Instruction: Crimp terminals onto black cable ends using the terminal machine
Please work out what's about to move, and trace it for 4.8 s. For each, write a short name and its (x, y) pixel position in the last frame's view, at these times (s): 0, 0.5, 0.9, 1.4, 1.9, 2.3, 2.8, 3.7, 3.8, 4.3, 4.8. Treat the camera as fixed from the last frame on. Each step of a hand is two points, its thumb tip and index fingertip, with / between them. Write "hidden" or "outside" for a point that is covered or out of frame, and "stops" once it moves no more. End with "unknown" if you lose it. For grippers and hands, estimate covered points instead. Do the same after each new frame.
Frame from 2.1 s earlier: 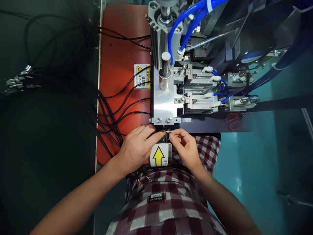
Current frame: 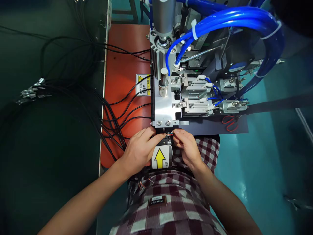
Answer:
black cable: (113, 137) (117, 137) (119, 136) (121, 136) (122, 144) (116, 148) (109, 153) (110, 153) hidden hidden hidden
left hand: (158, 141)/(164, 134) (157, 142)/(163, 135) (157, 142)/(165, 136) (157, 143)/(167, 135) (157, 142)/(167, 136) (142, 146)/(149, 135) (137, 155)/(149, 140) (142, 149)/(151, 134) (142, 150)/(152, 135) (140, 150)/(148, 136) (141, 130)/(147, 117)
right hand: (174, 130)/(172, 134) (170, 131)/(171, 135) (171, 130)/(172, 137) (172, 131)/(171, 136) (172, 130)/(171, 135) (172, 131)/(171, 135) (171, 131)/(172, 135) (185, 139)/(182, 142) (187, 145)/(186, 147) (181, 157)/(182, 156) (184, 154)/(184, 156)

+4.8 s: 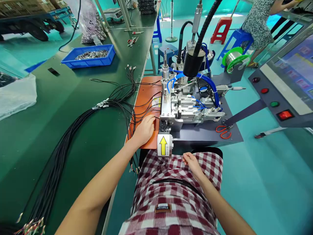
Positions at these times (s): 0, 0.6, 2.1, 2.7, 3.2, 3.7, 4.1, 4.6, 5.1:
black cable: hidden (129, 130) (141, 129) stops
left hand: (153, 125)/(156, 119) (134, 138)/(136, 141) (170, 133)/(174, 128) (169, 131)/(173, 126) (168, 128)/(168, 131) (170, 130)/(169, 133) (170, 130)/(169, 133) (170, 129)/(169, 133) (172, 133)/(169, 137)
right hand: (183, 153)/(184, 158) (197, 150)/(198, 155) (177, 129)/(175, 131) (171, 132)/(171, 134) (170, 135)/(170, 138) (173, 132)/(173, 135) stops

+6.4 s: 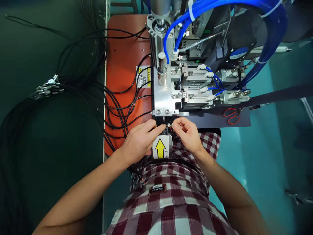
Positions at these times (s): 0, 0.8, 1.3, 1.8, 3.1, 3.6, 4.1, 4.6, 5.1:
left hand: (158, 132)/(164, 126) (158, 131)/(163, 124) (158, 130)/(163, 125) (158, 130)/(164, 125) (160, 132)/(164, 125) (159, 132)/(164, 125) (160, 133)/(164, 125) (168, 136)/(171, 134) (170, 135)/(167, 139)
right hand: (172, 123)/(173, 128) (170, 123)/(172, 127) (172, 123)/(172, 126) (172, 123)/(173, 126) (173, 125)/(173, 128) (173, 124)/(172, 128) (173, 125)/(173, 128) (171, 137)/(172, 139) (173, 138)/(172, 139)

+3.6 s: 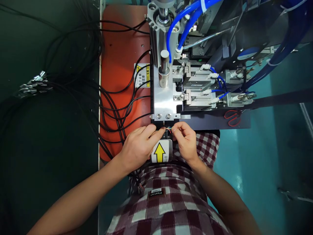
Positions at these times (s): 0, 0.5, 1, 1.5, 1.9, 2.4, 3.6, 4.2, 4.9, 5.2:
black cable: (110, 141) (110, 141) (111, 147) (110, 147) (109, 148) (109, 149) (109, 148) (108, 149) stops
left hand: (159, 136)/(164, 128) (160, 137)/(163, 128) (168, 142)/(171, 140) (171, 141)/(167, 144) (169, 143)/(165, 146) (170, 144)/(166, 147) (169, 145)/(165, 145) (169, 144)/(165, 147) (172, 151)/(168, 151) (171, 150)/(167, 150)
right hand: (173, 127)/(173, 131) (173, 128)/(173, 132) (172, 142)/(173, 144) (173, 144)/(172, 145) (170, 147)/(168, 147) (172, 145)/(172, 148) (171, 145)/(171, 149) (172, 146)/(170, 145) (173, 149)/(174, 153) (166, 153)/(168, 156)

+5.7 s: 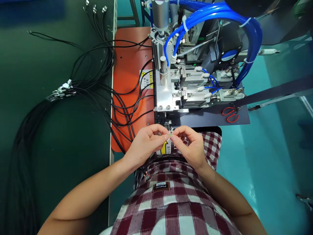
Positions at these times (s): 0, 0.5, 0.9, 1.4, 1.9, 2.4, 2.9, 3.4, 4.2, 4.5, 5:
black cable: (122, 135) (123, 134) (122, 134) (122, 131) stops
left hand: (171, 134)/(168, 136) (171, 133)/(168, 136) (171, 132)/(168, 135) (159, 126)/(166, 124) stops
right hand: (172, 136)/(173, 137) (172, 134)/(173, 137) (172, 134)/(171, 135) (176, 121)/(177, 125) (172, 120)/(174, 123) stops

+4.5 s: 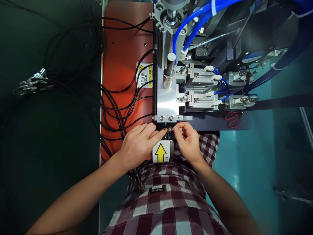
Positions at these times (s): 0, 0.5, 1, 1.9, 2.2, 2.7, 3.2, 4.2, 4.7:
black cable: (112, 139) (112, 140) (111, 139) (114, 141) (113, 140) (114, 141) (115, 142) (109, 132) hidden
left hand: (158, 134)/(166, 129) (159, 134)/(165, 130) (158, 134)/(164, 129) (159, 139)/(166, 130) (159, 138)/(166, 129) (158, 137)/(166, 130) (160, 136)/(169, 129) (145, 133)/(148, 117) (125, 155)/(133, 153)
right hand: (175, 128)/(175, 130) (173, 128)/(173, 130) (173, 133)/(173, 136) (173, 127)/(174, 130) (173, 126)/(174, 131) (174, 126)/(174, 132) (174, 126)/(173, 131) (193, 136)/(188, 137) (204, 145)/(199, 146)

